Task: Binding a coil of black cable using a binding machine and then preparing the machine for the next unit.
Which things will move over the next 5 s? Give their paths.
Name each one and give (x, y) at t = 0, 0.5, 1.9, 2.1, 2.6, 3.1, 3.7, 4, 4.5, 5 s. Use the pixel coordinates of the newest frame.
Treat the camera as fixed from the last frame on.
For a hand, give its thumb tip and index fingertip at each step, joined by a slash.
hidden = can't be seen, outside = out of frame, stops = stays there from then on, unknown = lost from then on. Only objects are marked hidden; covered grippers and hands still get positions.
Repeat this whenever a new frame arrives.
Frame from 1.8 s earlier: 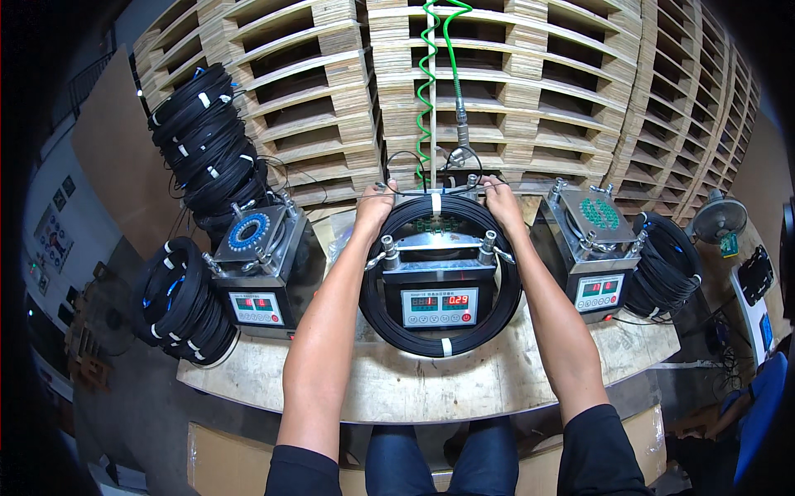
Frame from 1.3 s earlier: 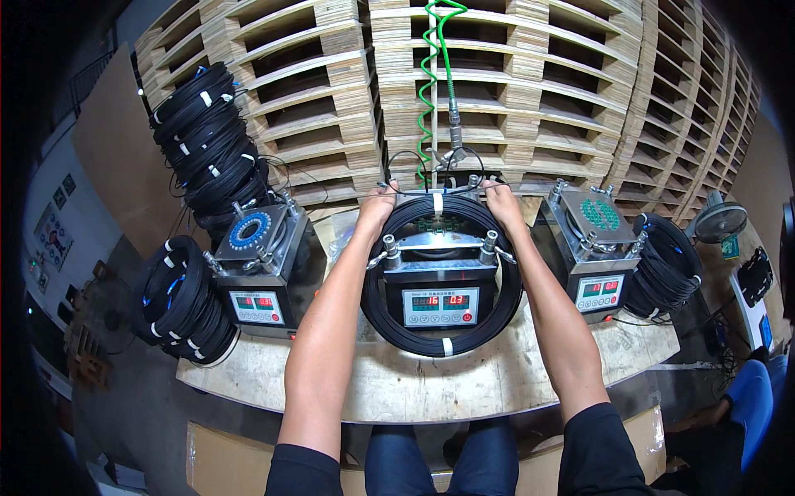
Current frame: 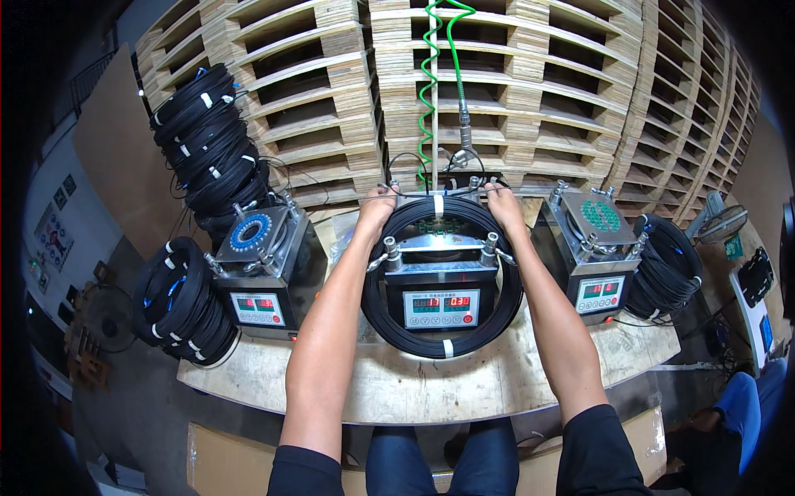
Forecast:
left hand: (399, 185)/(393, 195) (399, 188)/(397, 191) (389, 204)/(390, 199) (395, 198)/(390, 194) (371, 189)/(363, 184) (392, 182)/(394, 184) (401, 174)/(415, 184) (385, 181)/(397, 189) (382, 253)/(374, 243) (430, 262)/(425, 257)
right hand: (488, 184)/(488, 187) (490, 188)/(486, 190) (462, 186)/(470, 175) (471, 184)/(468, 175) (488, 202)/(478, 202) (501, 204)/(492, 200) (501, 203)/(493, 199) (496, 202)/(487, 200) stops

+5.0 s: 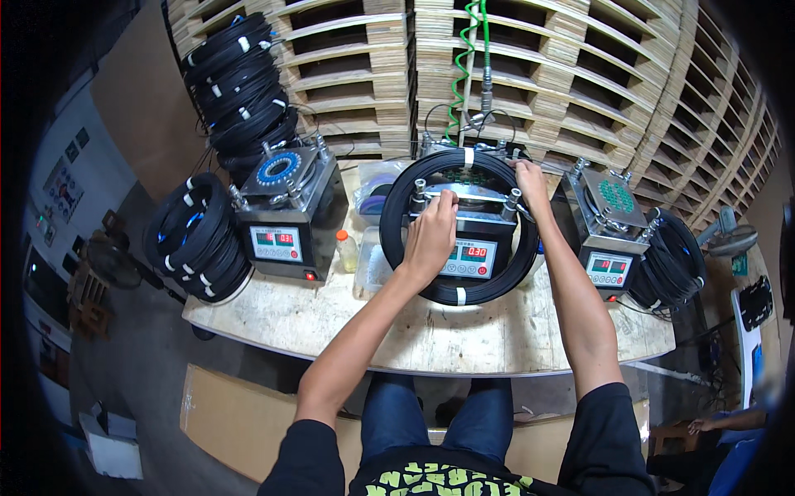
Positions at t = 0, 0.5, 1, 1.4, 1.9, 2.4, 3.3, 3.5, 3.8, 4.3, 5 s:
left hand: (452, 208)/(448, 203) (439, 201)/(420, 158) (444, 201)/(414, 158) (441, 206)/(408, 162) (444, 205)/(412, 164) (443, 206)/(410, 165) (444, 154)/(449, 153) (443, 156)/(449, 156) (454, 151)/(453, 149) (375, 122)/(384, 119) (391, 163)/(392, 150)
right hand: (517, 163)/(509, 162) (526, 192)/(533, 205) (528, 214)/(530, 217) (478, 204)/(496, 204) (486, 151)/(483, 143) (480, 157)/(476, 155) (482, 152)/(484, 150) (484, 155)/(485, 152) (485, 155)/(484, 152) (569, 141)/(565, 131) (537, 182)/(536, 183)

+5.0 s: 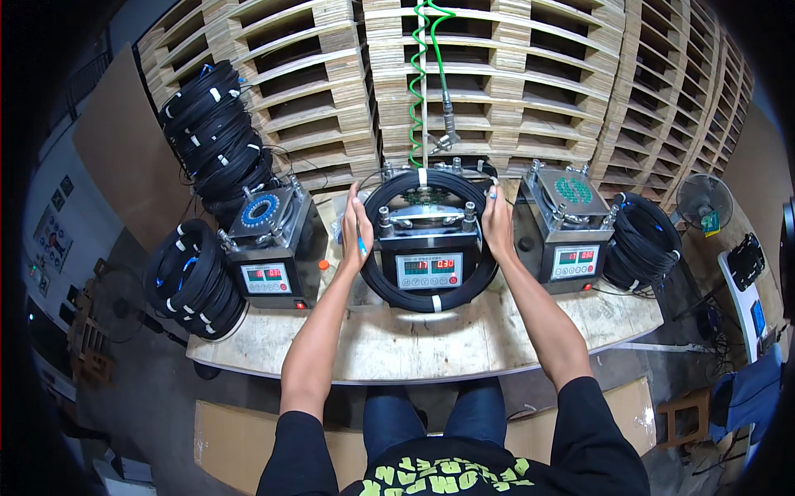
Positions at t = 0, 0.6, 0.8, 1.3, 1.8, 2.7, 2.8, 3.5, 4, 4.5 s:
coil of black cable with white tape: (429, 242) (435, 324) (436, 369) (431, 376) (431, 370) stops
square metal plate with green sockets: (425, 198) (425, 198) (425, 198) (425, 198) (425, 198) (423, 196) (426, 196) (411, 163) (393, 159) (382, 158)
left hand: (354, 198)/(354, 185) (387, 295)/(377, 279) (394, 331)/(385, 322) (392, 343)/(378, 331) (391, 335)/(386, 330) (398, 190)/(388, 186) (401, 196)/(389, 185) (397, 189)/(397, 194) (378, 184)/(374, 186) (360, 199)/(356, 194)
right hand: (491, 194)/(491, 194) (509, 276)/(505, 280) (495, 321)/(494, 322) (479, 342)/(484, 338) (469, 335)/(480, 324) (455, 180)/(463, 197) (451, 180)/(457, 193) (435, 137)/(428, 146) (407, 136)/(403, 141) (449, 146)/(443, 141)

